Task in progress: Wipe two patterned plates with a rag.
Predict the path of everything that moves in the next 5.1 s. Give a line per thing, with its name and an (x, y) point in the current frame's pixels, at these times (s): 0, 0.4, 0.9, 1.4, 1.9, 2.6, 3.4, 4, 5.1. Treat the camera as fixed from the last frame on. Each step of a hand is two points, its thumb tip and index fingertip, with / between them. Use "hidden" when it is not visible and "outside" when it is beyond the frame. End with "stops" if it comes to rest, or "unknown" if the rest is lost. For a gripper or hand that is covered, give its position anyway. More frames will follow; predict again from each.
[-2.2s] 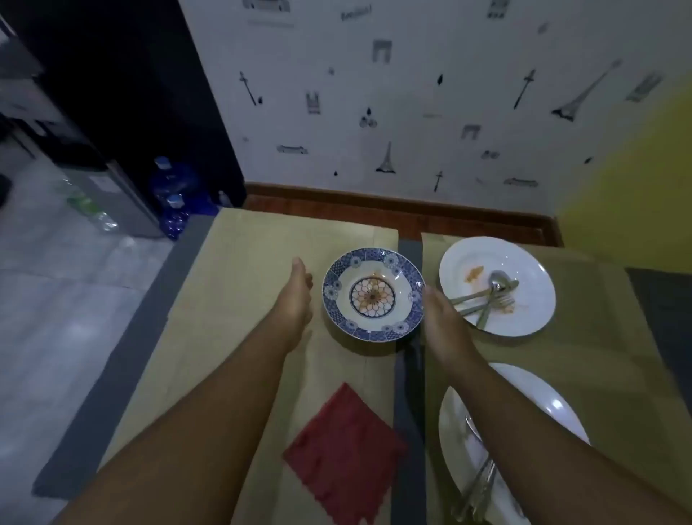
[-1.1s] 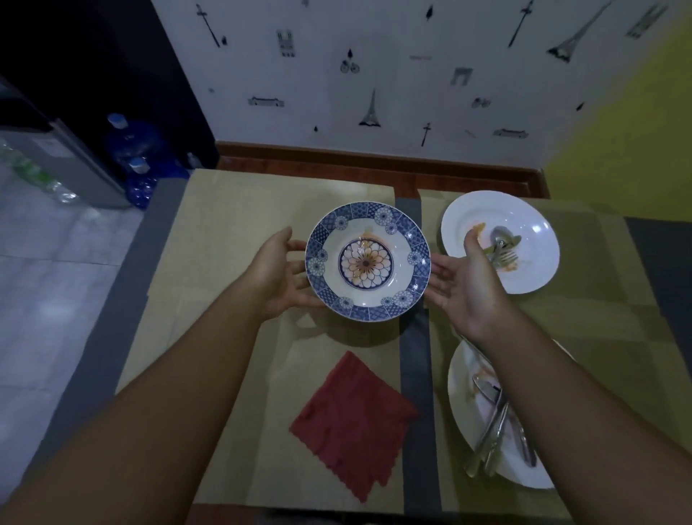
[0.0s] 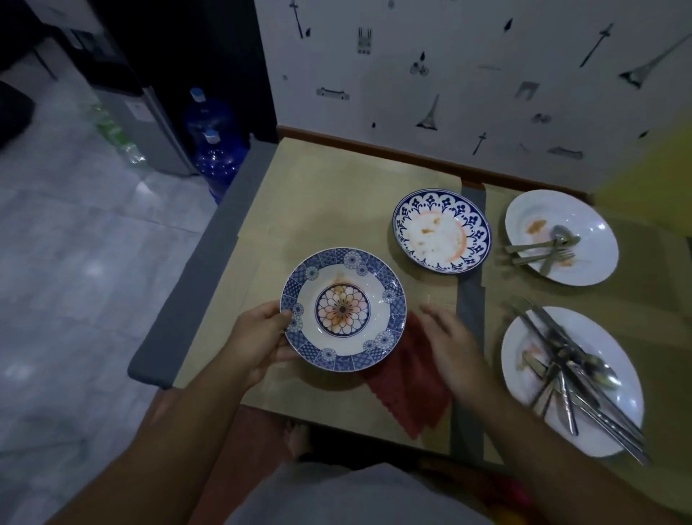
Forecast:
blue-rimmed plate with flower center: (343, 310) (339, 323) (354, 319) (371, 323) (379, 324) (385, 331) (384, 327) (385, 322) (321, 297)
red rag: (411, 381) (405, 362) (447, 298) (359, 329) (369, 313) (365, 367) (384, 334) (376, 304) (331, 307)
left hand: (290, 315)/(303, 309) (288, 338)/(300, 332) (304, 336)/(315, 331) (317, 330)/(329, 326) (322, 328)/(336, 321) (327, 336)/(340, 328) (329, 330)/(340, 320) (330, 324)/(343, 317) (269, 308)/(283, 304)
right hand: (420, 311)/(416, 301) (402, 386)/(400, 349) (453, 305)/(451, 282) (391, 355)/(355, 317) (387, 324)/(369, 291) (387, 379)/(366, 364) (396, 338)/(380, 324) (387, 323)/(380, 300) (340, 315)/(331, 302)

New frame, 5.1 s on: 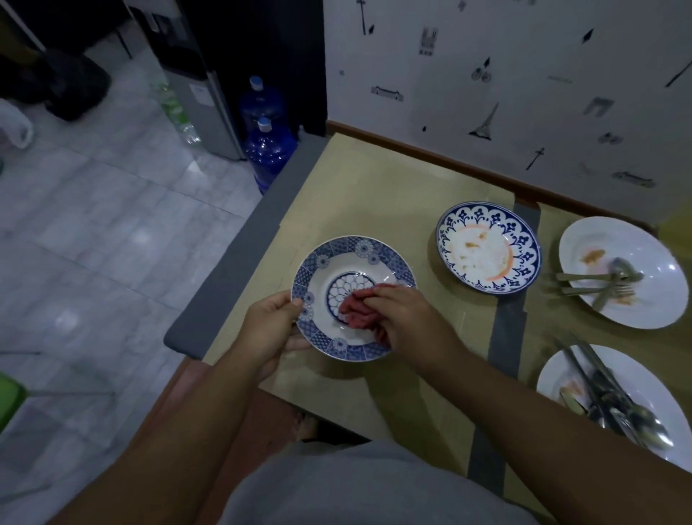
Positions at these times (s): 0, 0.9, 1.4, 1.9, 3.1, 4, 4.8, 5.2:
blue-rimmed plate with flower center: (354, 298) (304, 291) stops
white deep plate with navy scalloped pattern: (489, 248) (489, 248) (484, 245) (478, 258) (458, 310) (458, 314) (412, 225) (363, 194)
red rag: (362, 310) (372, 271) (495, 263) (502, 260) (457, 325) (477, 302) (392, 238) (356, 211)
left hand: (302, 301)/(315, 299) (325, 235)/(329, 245) (456, 242)/(456, 248) (439, 253)/(443, 249) (404, 296)/(418, 287) (411, 309)/(419, 298) (360, 227)/(368, 221) (320, 190)/(329, 185)
right hand: (371, 319)/(363, 305) (390, 277)/(373, 258) (507, 275)/(501, 252) (510, 269)/(506, 250) (452, 338)/(443, 315) (484, 310)/(478, 289) unknown

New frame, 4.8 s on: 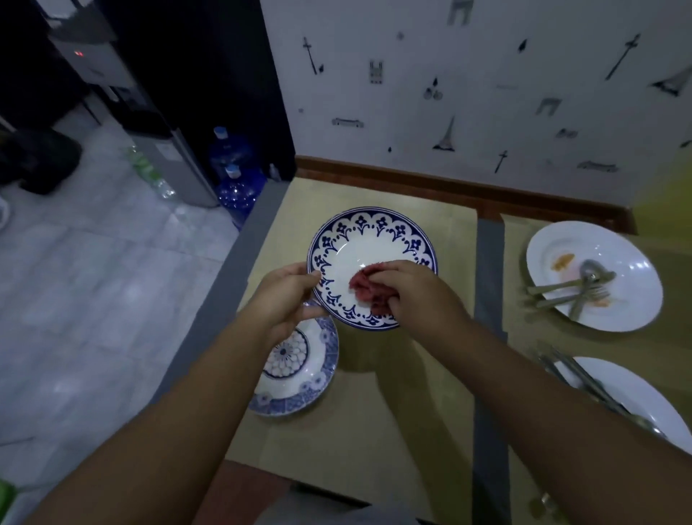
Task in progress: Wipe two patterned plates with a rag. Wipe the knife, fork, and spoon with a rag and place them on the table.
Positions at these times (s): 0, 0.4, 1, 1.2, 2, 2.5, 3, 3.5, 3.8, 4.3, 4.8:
white deep plate with navy scalloped pattern: (372, 267) (320, 238) (319, 235) (317, 234) (321, 237) stops
red rag: (356, 282) (318, 259) (312, 248) (312, 249) (523, 373) (647, 463) (637, 462) (586, 456) (579, 464) (599, 430) (649, 427)
table knife: hidden hidden hidden hidden hidden (581, 472) (579, 463) (552, 478) (596, 469) (606, 447) (595, 431)
left hand: (320, 279)/(329, 271) (280, 243)/(289, 236) (284, 235)/(290, 232) (285, 231)/(291, 234) (458, 357)/(471, 372) (558, 488)/(548, 486) (530, 501)/(544, 493) (534, 521)/(545, 501) (554, 522)/(584, 511) (568, 491)/(596, 480) (558, 458)/(570, 458)

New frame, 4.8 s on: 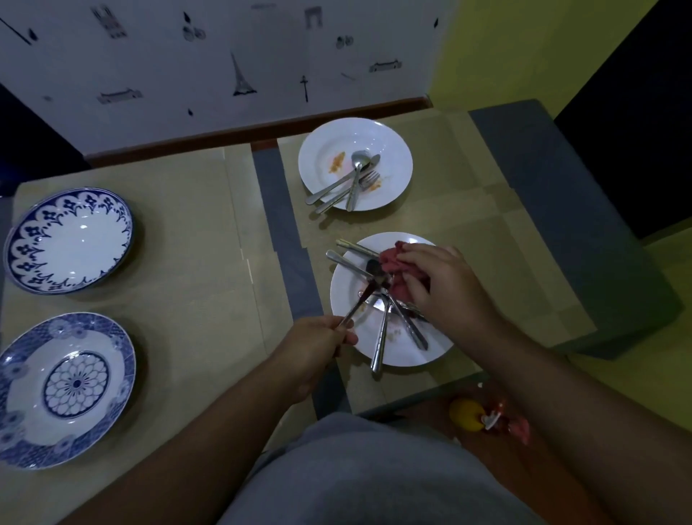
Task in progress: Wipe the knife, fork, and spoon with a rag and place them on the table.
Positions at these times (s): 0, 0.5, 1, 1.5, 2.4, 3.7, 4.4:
red rag: (399, 272) (375, 284) (385, 259) (360, 280) (208, 359) (265, 334) (399, 323)
table knife: (364, 297) (367, 316) (364, 314) (324, 309) (181, 365) stops
left hand: (347, 333)/(359, 327) (360, 348)/(373, 338) (353, 357)/(369, 342) (332, 353)/(336, 338) (191, 402)/(193, 396) (259, 350)/(268, 354) (386, 359)/(384, 361)
right hand: (410, 276)/(398, 254) (387, 298)/(370, 278) (394, 263)/(378, 253) (372, 285)/(354, 263) (221, 358)/(196, 348) (279, 338)/(258, 330) (410, 325)/(391, 309)

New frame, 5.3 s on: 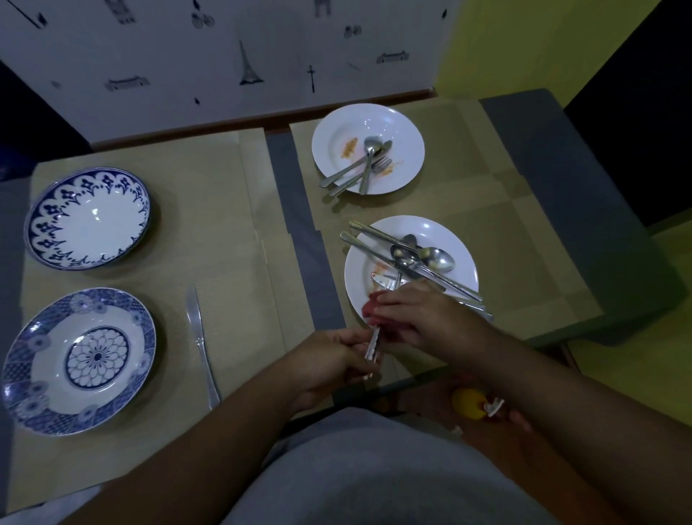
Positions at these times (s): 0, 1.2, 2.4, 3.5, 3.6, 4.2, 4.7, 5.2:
red rag: (376, 311) (385, 277) (362, 265) (254, 323) (247, 325) (249, 327) (311, 293) (427, 285)
metal fork: (381, 323) (359, 294) (331, 290) (228, 344) (230, 340) (227, 328) stops
metal spoon: (379, 296) (379, 296) (379, 296) (379, 296) (379, 296) (379, 296) (390, 288) (401, 281)
left hand: (371, 372)/(389, 342) (347, 309)/(364, 313) (334, 309)/(348, 312) (230, 353)/(232, 347) (234, 351)/(236, 347) (237, 346)/(232, 341) (298, 320)/(301, 322) (399, 301)/(391, 302)
right hand: (384, 334)/(369, 313) (396, 290)/(376, 263) (373, 275)/(354, 250) (275, 325)/(246, 317) (266, 327)/(237, 321) (266, 325)/(241, 320) (328, 296)/(299, 281) (445, 293)/(422, 269)

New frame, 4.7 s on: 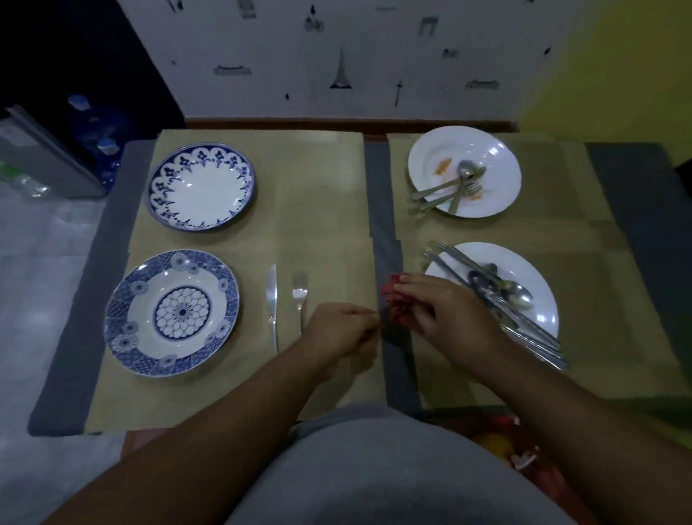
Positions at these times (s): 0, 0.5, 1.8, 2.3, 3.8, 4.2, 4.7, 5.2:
red rag: (397, 300) (516, 319) (470, 304) (479, 290) (460, 298) (508, 279) (436, 310) (385, 281)
metal spoon: (484, 313) (494, 309) (482, 333) (457, 314) (455, 328) (461, 315) (445, 327) (358, 315)
left hand: (375, 322)/(378, 325) (476, 328)/(466, 326) (453, 356)/(462, 350) (425, 344)/(442, 346) (431, 340)/(447, 336) (432, 328)/(445, 325) (431, 333)/(439, 325) (352, 334)/(356, 323)
right hand: (412, 306)/(389, 286) (533, 331)/(514, 301) (483, 318)/(463, 304) (495, 293)/(471, 276) (475, 314)/(455, 298) (520, 280)/(499, 262) (449, 326)/(433, 308) (406, 295)/(389, 278)

